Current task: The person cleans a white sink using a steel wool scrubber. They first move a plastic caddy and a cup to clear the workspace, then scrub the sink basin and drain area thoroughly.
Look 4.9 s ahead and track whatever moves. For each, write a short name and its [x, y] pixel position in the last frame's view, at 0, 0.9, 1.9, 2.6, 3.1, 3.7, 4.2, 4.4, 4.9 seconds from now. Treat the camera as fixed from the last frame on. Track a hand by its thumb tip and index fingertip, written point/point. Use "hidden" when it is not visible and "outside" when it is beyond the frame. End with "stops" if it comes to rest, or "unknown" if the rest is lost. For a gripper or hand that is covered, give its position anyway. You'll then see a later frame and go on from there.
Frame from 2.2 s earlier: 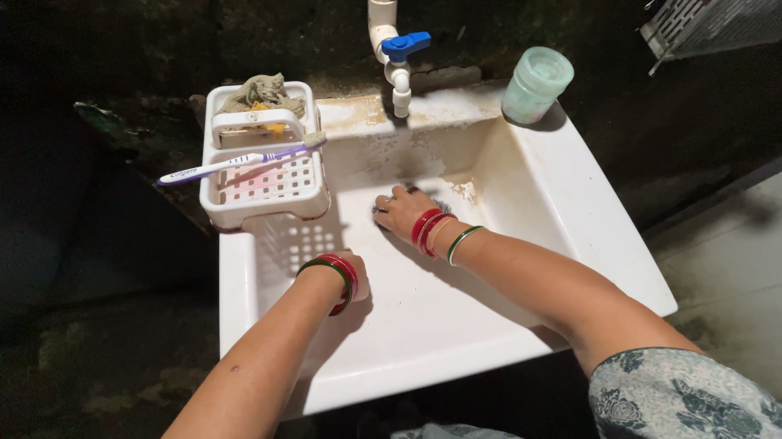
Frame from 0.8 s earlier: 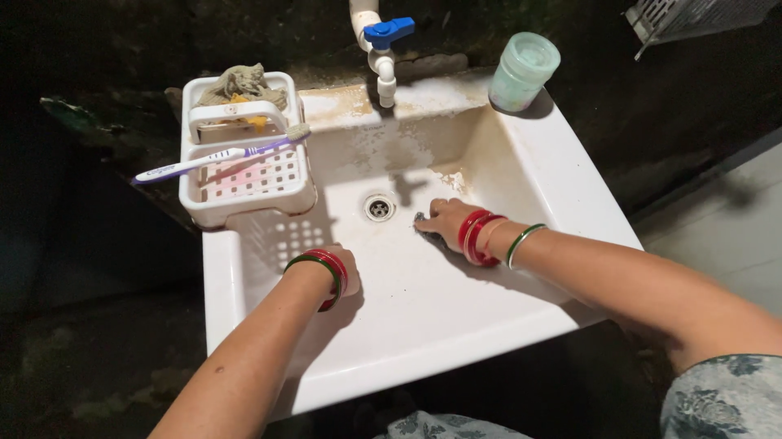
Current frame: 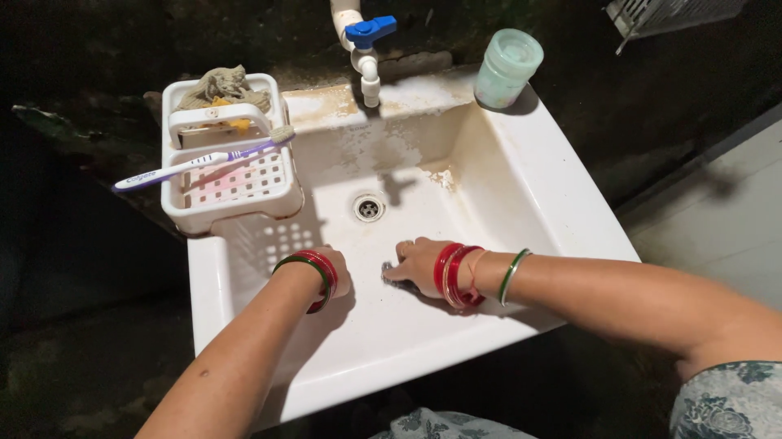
steel wool scrubber: [396, 270] [489, 222] [499, 178] [510, 169] [491, 131] [498, 143] [509, 161] [490, 130] [504, 144]
left hand: [324, 288]/[324, 292] [321, 286]/[320, 287] [399, 267]/[407, 259] [395, 271]/[415, 268] [396, 274]/[420, 262] [400, 273]/[426, 264] [404, 278]/[417, 270] stops
right hand: [424, 278]/[389, 277] [446, 242]/[434, 224] [525, 196]/[489, 177] [534, 192]/[508, 173] [515, 140]/[490, 124] [522, 157]/[498, 143] [534, 178]/[505, 163] [516, 145]/[490, 131] [529, 158]/[500, 143]

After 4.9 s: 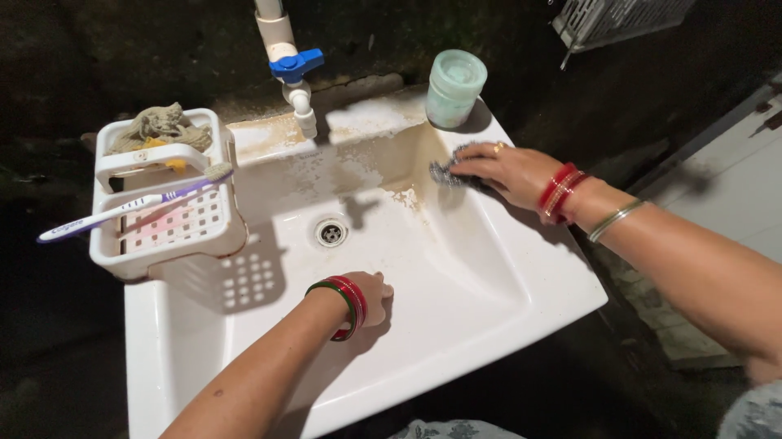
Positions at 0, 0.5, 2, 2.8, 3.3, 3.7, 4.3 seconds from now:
steel wool scrubber: [455, 169] [450, 151] [452, 172] [458, 187] [502, 280] [446, 304] [478, 300]
left hand: [363, 308]/[383, 300] [366, 310]/[384, 301] [361, 312]/[382, 305] [363, 309]/[382, 299] [375, 297]/[381, 280] [400, 302]/[402, 266] [463, 311]/[465, 289]
right hand: [480, 182]/[451, 168] [477, 163]/[449, 149] [484, 188]/[454, 177] [486, 201]/[454, 189] [521, 302]/[471, 293] [433, 299]/[427, 290] [510, 289]/[492, 263]

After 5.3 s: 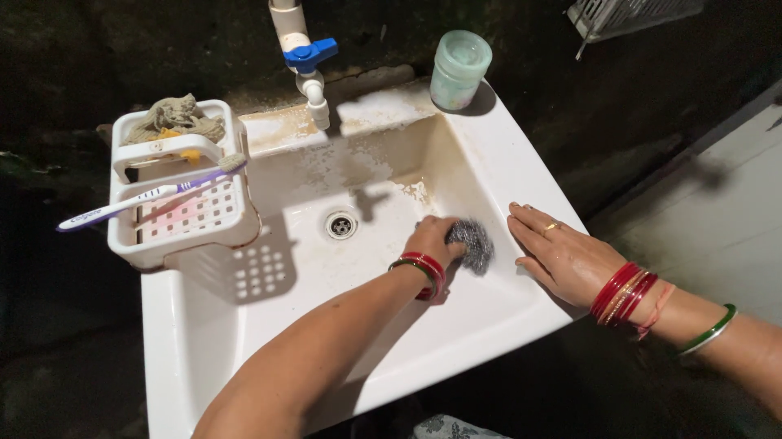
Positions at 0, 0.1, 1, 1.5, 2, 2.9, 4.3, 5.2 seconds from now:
steel wool scrubber: [469, 244] [465, 215] [478, 173] [478, 168] [476, 165] [503, 176] [455, 137] [468, 190]
left hand: [463, 249]/[456, 221] [465, 224]/[456, 204] [475, 186]/[458, 170] [473, 179]/[457, 162] [473, 175]/[457, 160] [494, 192]/[484, 166] [457, 152]/[445, 135] [465, 196]/[455, 185]

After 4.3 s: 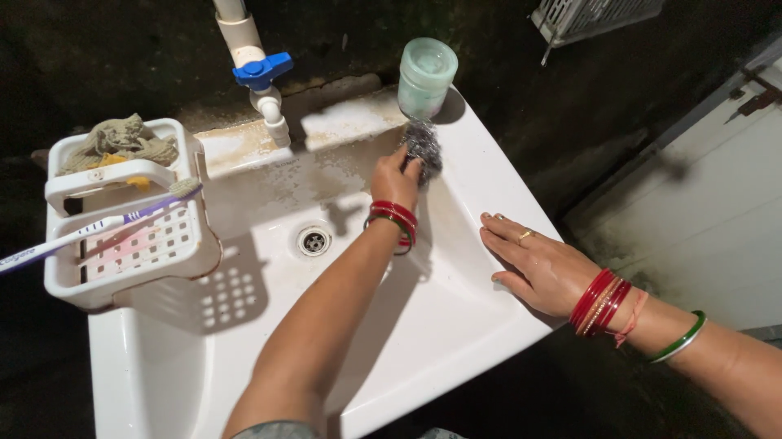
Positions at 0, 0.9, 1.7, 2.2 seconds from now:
steel wool scrubber: [420, 148] [437, 200] [422, 196] [391, 213]
left hand: [423, 162]/[410, 145] [434, 207]/[423, 196] [415, 206]/[410, 190] [396, 246]/[407, 228]
right hand: [497, 278]/[483, 232] [498, 277]/[483, 227] [494, 279]/[479, 229] [406, 235]/[403, 227]

